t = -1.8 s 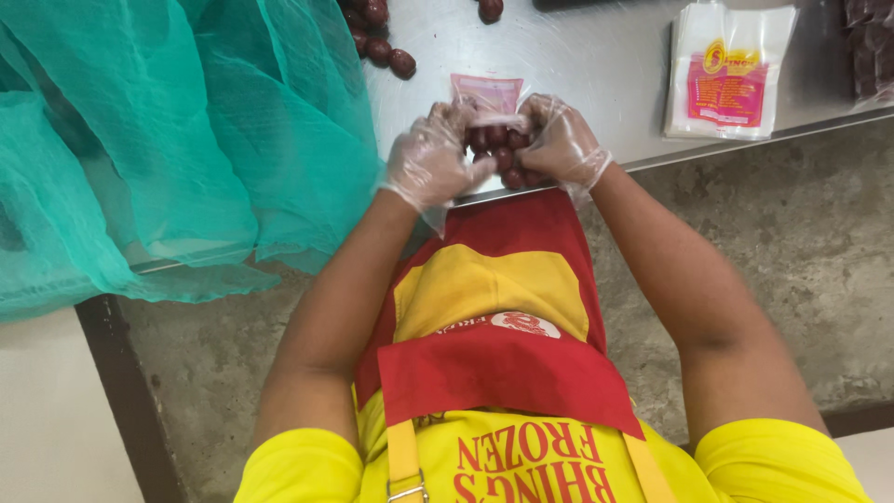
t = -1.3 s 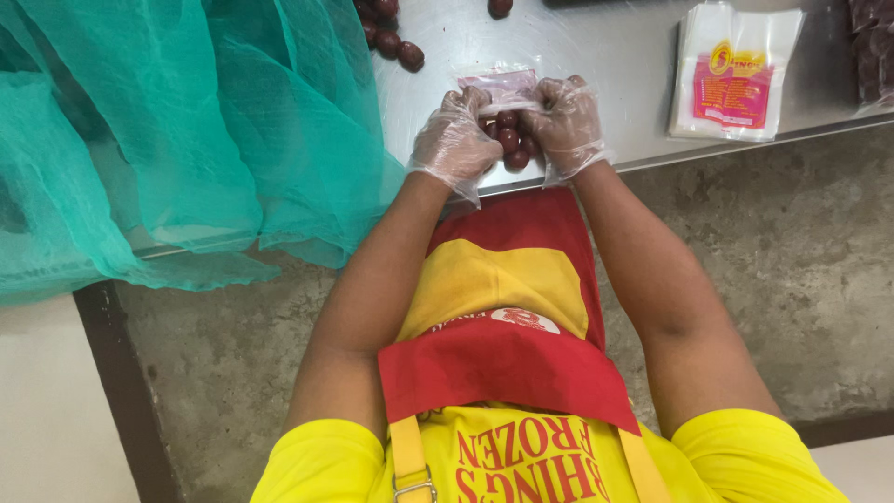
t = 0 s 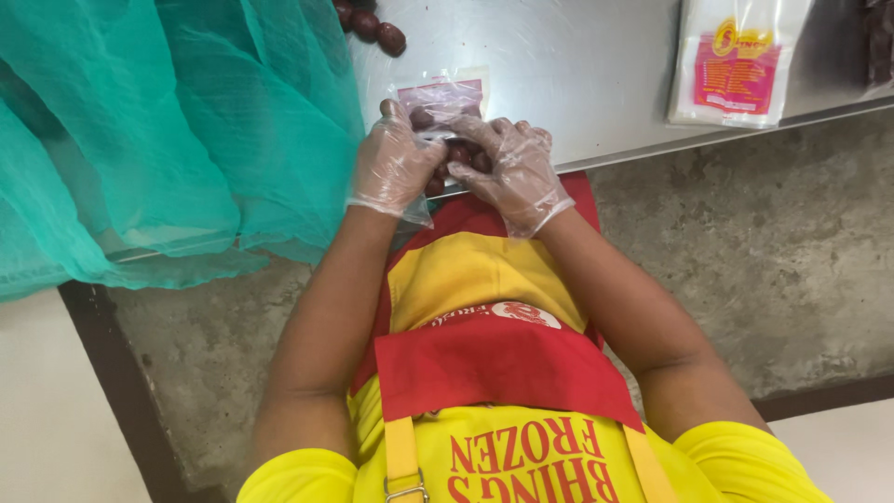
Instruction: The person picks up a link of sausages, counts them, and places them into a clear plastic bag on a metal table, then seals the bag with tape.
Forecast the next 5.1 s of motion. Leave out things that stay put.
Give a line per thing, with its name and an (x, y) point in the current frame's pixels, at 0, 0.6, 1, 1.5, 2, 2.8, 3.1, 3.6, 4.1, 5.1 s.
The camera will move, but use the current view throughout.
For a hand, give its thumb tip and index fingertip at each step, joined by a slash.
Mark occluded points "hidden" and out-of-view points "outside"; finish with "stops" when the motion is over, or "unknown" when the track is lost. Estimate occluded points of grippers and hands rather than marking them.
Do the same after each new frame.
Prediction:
link of dark red sausages: (453, 151) (446, 153) (454, 150) (444, 144) (438, 134) (424, 116) (403, 98) (406, 96) (412, 107) (428, 104)
clear plastic bag with pink label: (441, 105) (441, 114) (441, 118) (442, 111) (435, 112) (422, 104) (403, 96) (410, 96) (415, 110) (430, 108)
left hand: (440, 139)/(398, 115) (443, 180)/(411, 135) (449, 167)/(415, 137) (440, 194)/(442, 138) (445, 176)/(430, 128) (435, 153)/(431, 121) (388, 144)/(403, 107) (441, 153)/(442, 106) (439, 143)/(441, 108) (427, 151)/(421, 124)
right hand: (452, 175)/(456, 125) (467, 197)/(448, 148) (466, 195)/(458, 128) (462, 182)/(450, 135) (460, 166)/(451, 132) (458, 145)/(448, 130) (449, 138)/(458, 126) (444, 142)/(439, 138) (442, 186)/(436, 172) (461, 153)/(469, 155)

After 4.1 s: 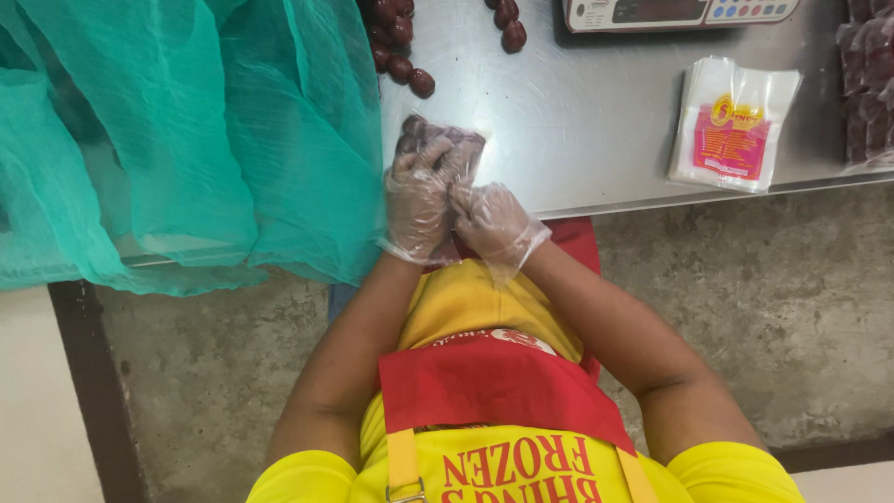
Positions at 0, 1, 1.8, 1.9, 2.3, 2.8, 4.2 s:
link of dark red sausages: (439, 144) (453, 142) (456, 144) (458, 141) (496, 185) (501, 189) (509, 200)
clear plastic bag with pink label: (441, 147) (455, 146) (456, 148) (458, 144) (497, 189) (502, 194) (510, 200)
left hand: (461, 178)/(466, 147) (448, 184)/(446, 160) (453, 184)/(459, 153) (446, 179)/(461, 155) (460, 182)/(487, 174) (496, 214)/(500, 170) (495, 204)/(515, 178)
right hand: (460, 217)/(455, 204) (479, 188)/(487, 190) (468, 189)/(467, 159) (476, 179)/(473, 151) (528, 170)/(520, 161) (549, 170)/(540, 160) (534, 155)/(547, 133)

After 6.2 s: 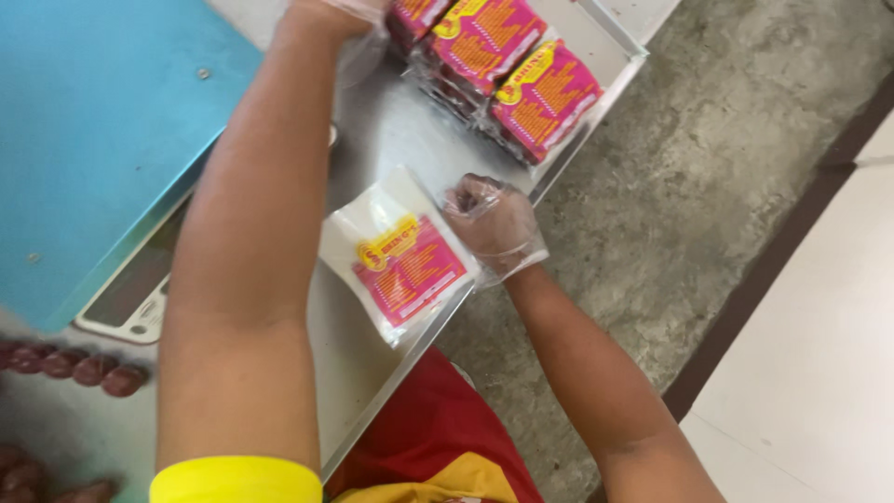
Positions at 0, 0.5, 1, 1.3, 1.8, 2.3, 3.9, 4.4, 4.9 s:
link of dark red sausages: (63, 363) (63, 363) (63, 363) (63, 363) (95, 404) outside hidden hidden (157, 387)
right hand: (445, 194)/(462, 205) (452, 201)/(468, 210) (459, 185)/(474, 196) (455, 171)/(476, 183) (433, 204)/(443, 198) outside unknown

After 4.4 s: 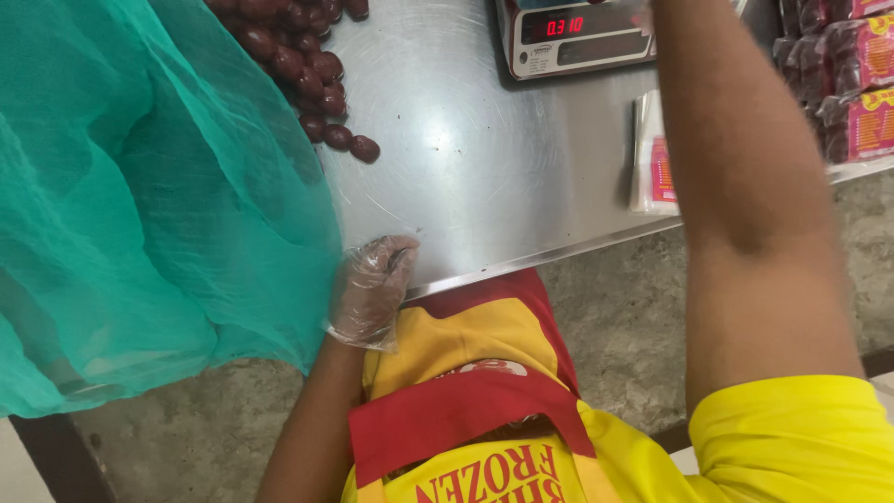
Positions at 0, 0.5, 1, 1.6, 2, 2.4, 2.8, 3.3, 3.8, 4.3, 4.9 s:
link of dark red sausages: hidden (537, 88) (452, 266) (483, 267) (470, 254) (482, 274) (481, 274) (471, 274) (477, 278) (483, 282) (468, 284)
left hand: (413, 254)/(414, 251) (431, 138)/(449, 113) (403, 227)/(405, 194) (454, 238)/(445, 194) (442, 227)/(397, 158) (471, 277)/(449, 218) (467, 264)/(460, 216) (458, 262)/(445, 216) (458, 262)/(448, 215) (457, 264)/(445, 218) (457, 268)/(445, 224)

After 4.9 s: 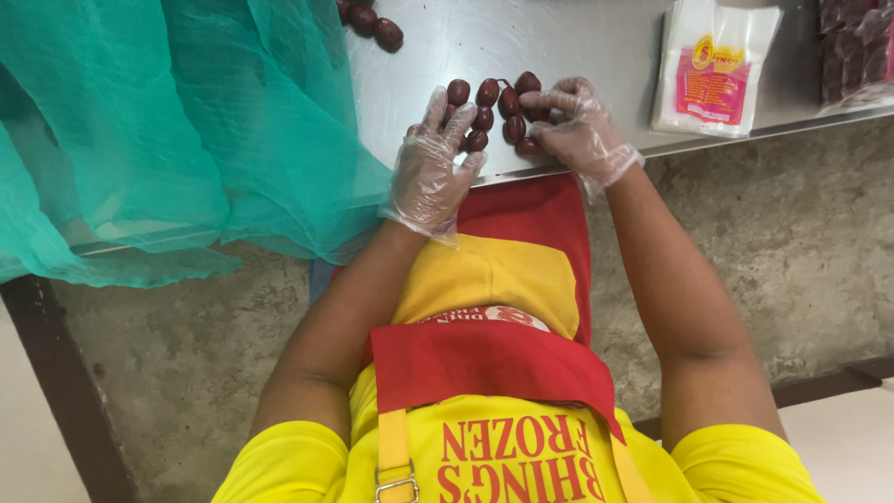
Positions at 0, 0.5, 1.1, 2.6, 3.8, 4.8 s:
link of dark red sausages: (497, 113) (519, 104) (569, 98) (587, 103) (587, 103) (545, 34)
clear plastic bag with pink label: (714, 71) (714, 71) (707, 73) (516, 108) (467, 184) (496, 56)
left hand: (480, 160)/(474, 108) (494, 163)/(482, 120) (487, 156)/(479, 125) (486, 117)/(486, 78) (423, 172)/(432, 174) (482, 57)/(466, 65)
right hand: (528, 135)/(526, 102) (501, 162)/(517, 104) (713, 84)/(713, 93) (480, 151)/(483, 140) (492, 221)/(507, 206) (519, 137)/(510, 114)

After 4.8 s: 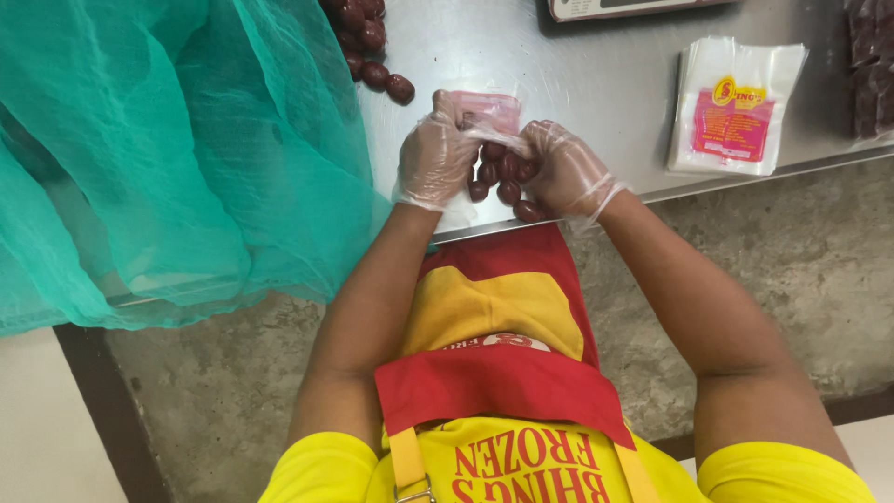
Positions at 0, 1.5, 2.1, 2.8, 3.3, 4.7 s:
link of dark red sausages: (503, 175) (501, 202) (515, 185) (533, 191) (511, 222) (485, 337)
clear plastic bag with pink label: (483, 119) (485, 133) (487, 133) (504, 136) (486, 165) (471, 195)
left hand: (473, 110)/(459, 116) (489, 204)/(493, 137) (480, 205)/(486, 153) (476, 162)/(497, 140) (448, 193)/(467, 182) (411, 193)/(423, 158)
right hand: (511, 190)/(502, 168) (509, 190)/(522, 149) (489, 194)/(503, 154) (510, 190)/(513, 160) (522, 199)/(523, 187) (504, 170)/(500, 168)

